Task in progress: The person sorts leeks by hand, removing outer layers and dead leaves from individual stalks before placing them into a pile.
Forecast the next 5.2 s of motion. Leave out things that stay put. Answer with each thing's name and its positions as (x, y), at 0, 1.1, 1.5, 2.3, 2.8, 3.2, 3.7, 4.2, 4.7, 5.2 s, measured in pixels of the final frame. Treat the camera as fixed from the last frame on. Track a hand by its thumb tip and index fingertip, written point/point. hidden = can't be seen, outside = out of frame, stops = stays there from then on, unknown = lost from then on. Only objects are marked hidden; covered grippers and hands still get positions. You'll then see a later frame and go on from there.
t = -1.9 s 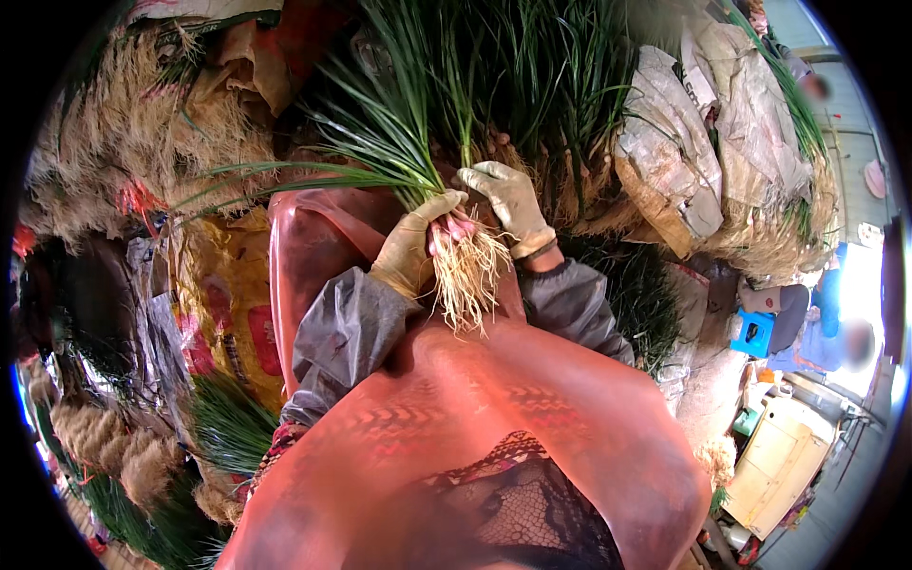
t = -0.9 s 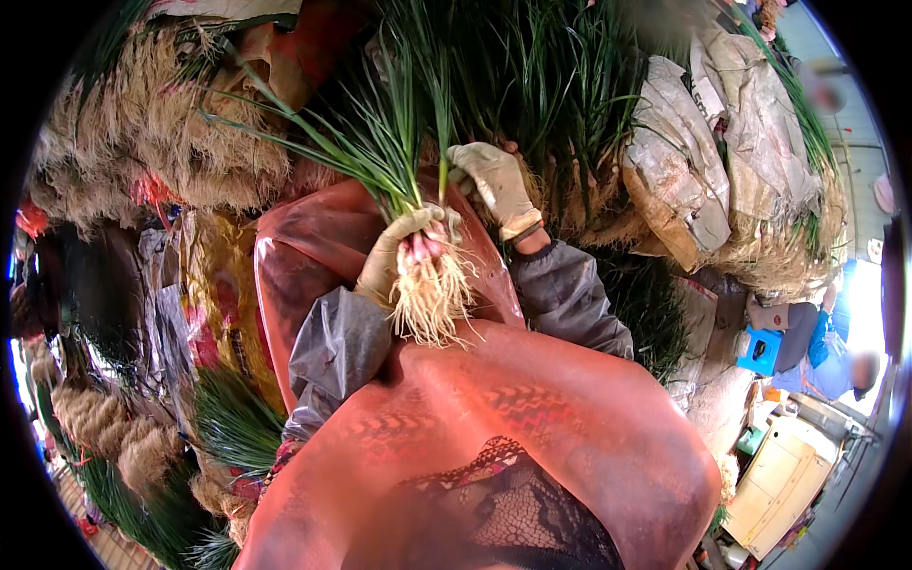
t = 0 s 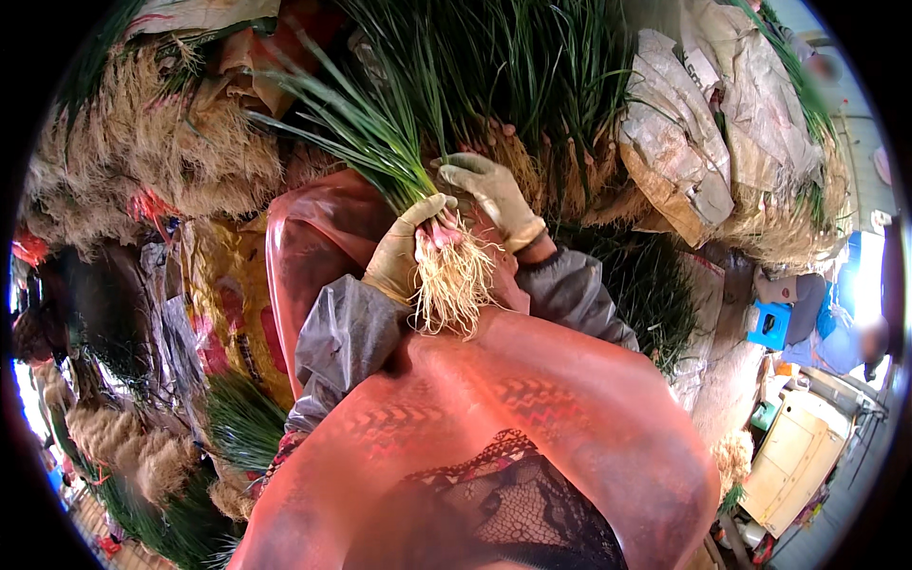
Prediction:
bunch of green leeks: (419, 188) (407, 185) (394, 188) (310, 152) (342, 178) (415, 96) (428, 137) (429, 162) (452, 189) (454, 198)
clump of unsorted leeks: hidden hidden hidden (464, 110) (459, 90) (567, 70) (538, 93) hidden hidden hidden
single leek stalk: hidden hidden hidden hidden hidden hidden hidden (560, 104) (514, 147) (503, 167)
left hand: (438, 199)/(453, 203) (413, 193)/(430, 193) (396, 202)/(416, 195) (304, 173)/(331, 152) (353, 189)/(375, 175) (412, 100)/(450, 103) (457, 146)/(470, 153) (460, 173)/(483, 174) (472, 200)/(488, 203) (477, 206)/(490, 213)
right hand: (451, 172)/(444, 164) (425, 169)/(425, 170) (464, 163)/(469, 163) (606, 262)/(622, 252) (454, 124)/(480, 85) (548, 71)/(547, 66) (556, 119)/(582, 121) (556, 114)/(541, 117) (507, 159)/(509, 163) (535, 194)/(552, 196)

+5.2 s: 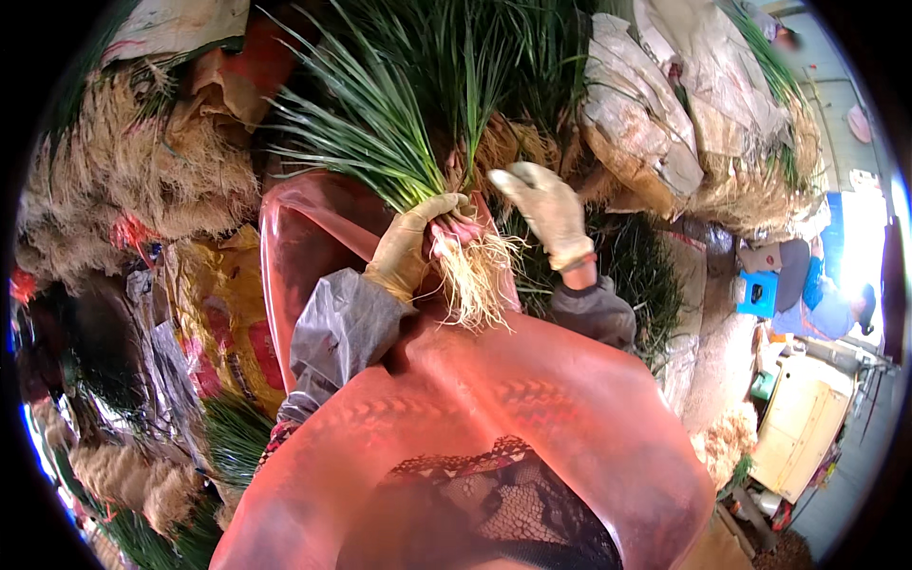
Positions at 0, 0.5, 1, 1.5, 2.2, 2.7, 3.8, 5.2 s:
bunch of green leeks: (425, 191) (418, 200) (413, 209) (385, 205) (407, 189) (387, 191) (384, 198) (373, 228)
left hand: (447, 196)/(461, 202) (440, 206)/(451, 214) (426, 216)/(439, 220) (377, 206)/(416, 187) (432, 204)/(447, 209) (402, 208)/(428, 205) (400, 205)/(431, 193) (448, 217)/(452, 210)
right hand: (503, 181)/(521, 182) (490, 149)/(484, 152) (448, 188)/(446, 179) (483, 140)/(482, 110) (464, 194)/(454, 179) (441, 165)/(468, 169) (485, 178)/(506, 163) (418, 180)/(431, 180)

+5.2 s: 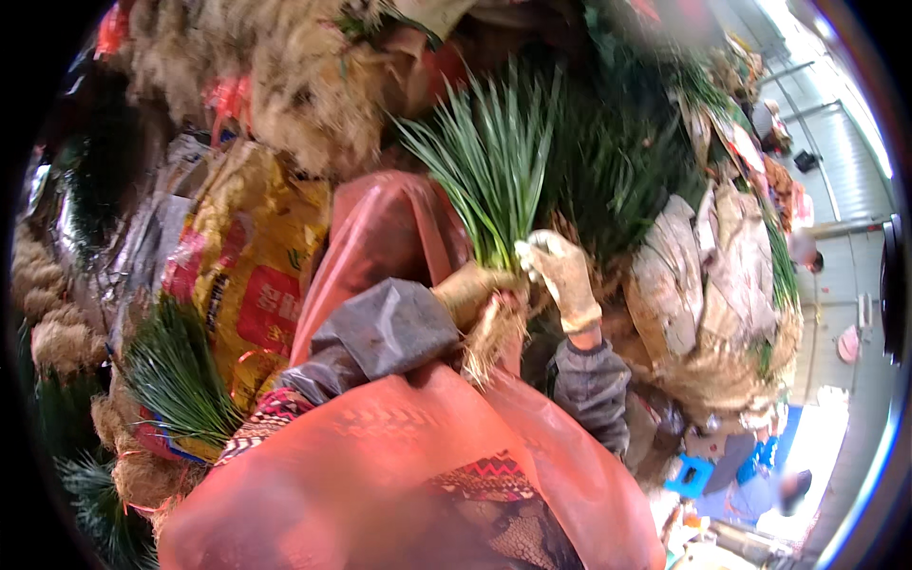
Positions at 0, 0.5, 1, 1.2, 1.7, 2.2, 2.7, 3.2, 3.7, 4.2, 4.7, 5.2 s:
bunch of green leeks: (499, 254) (512, 262) (517, 231) (469, 207) (170, 421) (204, 423) (193, 408) (188, 402) stops
red plastic string: hidden hidden hidden hidden hidden hidden hidden hidden (235, 196) (208, 369) (244, 399) (238, 375)
left hand: (523, 283)/(527, 280) (496, 255)/(502, 253) (510, 243)/(516, 241) (500, 235)/(507, 234) (197, 415)/(203, 423) (225, 429)/(203, 450) (209, 400)/(178, 407) (262, 114)/(256, 112) (218, 267)/(217, 269) (187, 378)/(186, 370) (225, 451)/(229, 448) (217, 433)/(218, 433)
right hand: (523, 245)/(526, 251) (543, 240)/(559, 225) (505, 259)/(503, 235) (469, 252)/(463, 233) (364, 275)/(357, 263) (363, 288)/(353, 278) (418, 232)/(410, 217) (455, 209)/(448, 192) (439, 192)/(438, 179) (237, 318)/(201, 276) (242, 329)/(222, 328) (270, 322)/(247, 302)

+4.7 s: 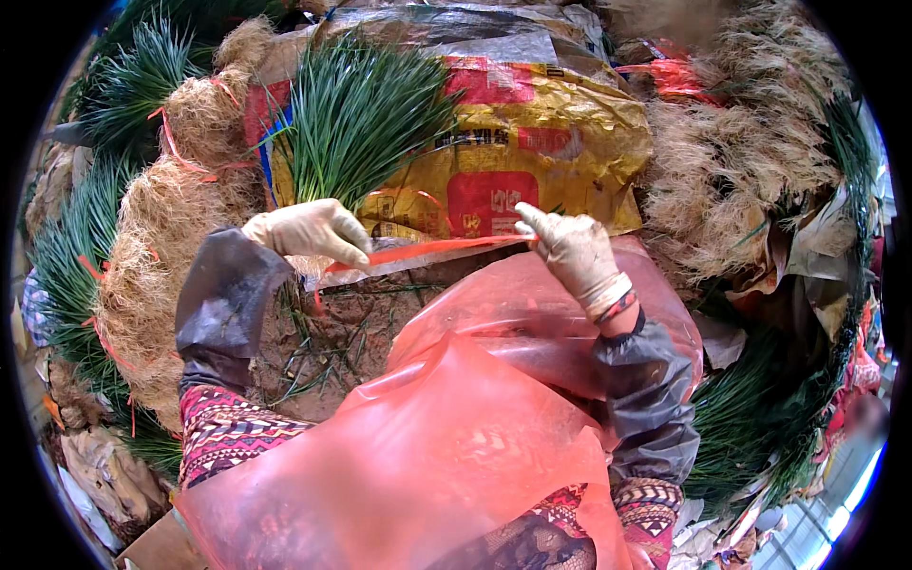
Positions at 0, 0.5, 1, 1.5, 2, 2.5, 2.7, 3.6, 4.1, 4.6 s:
red plastic string: (428, 248) (413, 198) (430, 202) (430, 202) hidden hidden hidden hidden hidden hidden
bunch of green leeks: hidden hidden hidden (683, 412) (673, 411) (678, 393) (668, 366) (651, 423) (657, 439) (648, 391)
left hand: (368, 267)/(368, 264) (326, 193)/(325, 192) (379, 136)/(387, 112) (668, 425)/(674, 405) (654, 428)/(646, 429) (678, 410)/(662, 420) (673, 388)/(660, 392) (653, 434)/(638, 451) (652, 455)/(629, 461) (649, 410)/(638, 414)
right hand: (530, 234)/(520, 206) (519, 238)/(528, 203) (684, 380)/(697, 370) (673, 418)/(664, 421) (679, 414)/(672, 409) (647, 403)/(637, 416) (670, 399)/(665, 404) (665, 432)/(655, 412) (636, 421)/(619, 421) (670, 403)/(658, 404)

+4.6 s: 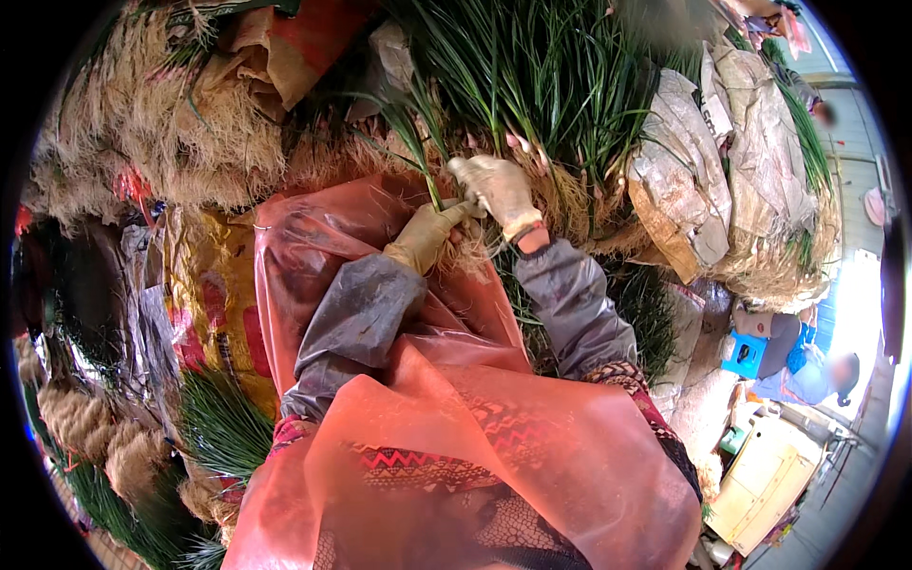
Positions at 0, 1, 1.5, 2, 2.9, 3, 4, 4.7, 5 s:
bunch of green leeks: (436, 199) (437, 182) (427, 184) (437, 208) (416, 191) (422, 191) (458, 190) (453, 194) (448, 205)
left hand: (464, 197)/(471, 211) (476, 184)/(478, 180) (443, 185)/(471, 199) (453, 220)/(484, 242) (443, 180)/(455, 192) (448, 181)/(459, 191) (490, 193)/(493, 204) (489, 196)/(496, 206) (484, 210)/(495, 221)
right hand: (458, 162)/(469, 169) (460, 138)/(462, 142) (516, 111)/(505, 128) (464, 181)/(474, 177) (465, 151)/(469, 161) (467, 151)/(466, 163) (487, 164)/(492, 162) (504, 163)/(508, 167) (523, 193)/(510, 199)

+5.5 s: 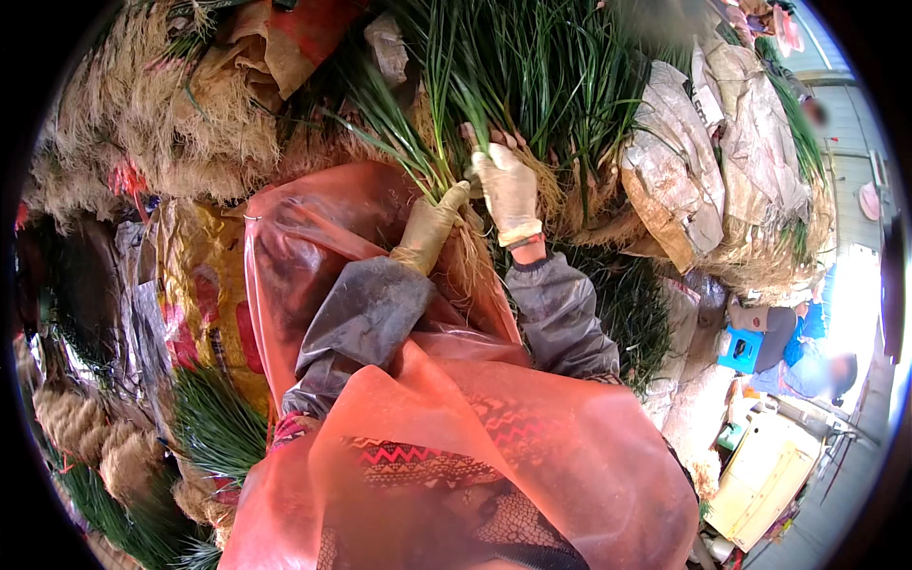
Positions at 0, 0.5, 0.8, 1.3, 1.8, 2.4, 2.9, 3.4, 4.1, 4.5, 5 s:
bunch of green leeks: (439, 185) (434, 155) (449, 139) (446, 149) (432, 157) (434, 160) (418, 163) (392, 189) (419, 198) (401, 190) (400, 179)
left hand: (465, 185)/(475, 187) (459, 147)/(473, 149) (476, 132)/(484, 156) (475, 147)/(485, 155) (456, 158)/(477, 174) (460, 156)/(459, 181) (436, 163)/(451, 164) (425, 198)/(429, 189) (449, 204)/(455, 206) (434, 192)/(436, 190) (428, 181)/(435, 182)
right hand: (484, 156)/(487, 153) (504, 139)/(524, 110) (491, 145)/(503, 125) (478, 114)/(472, 119) (478, 151)/(483, 140) (478, 158)/(469, 157) (503, 137)/(508, 145) (458, 190)/(464, 184) (446, 171)/(444, 155) (464, 200)/(476, 209) (458, 149)/(459, 147)

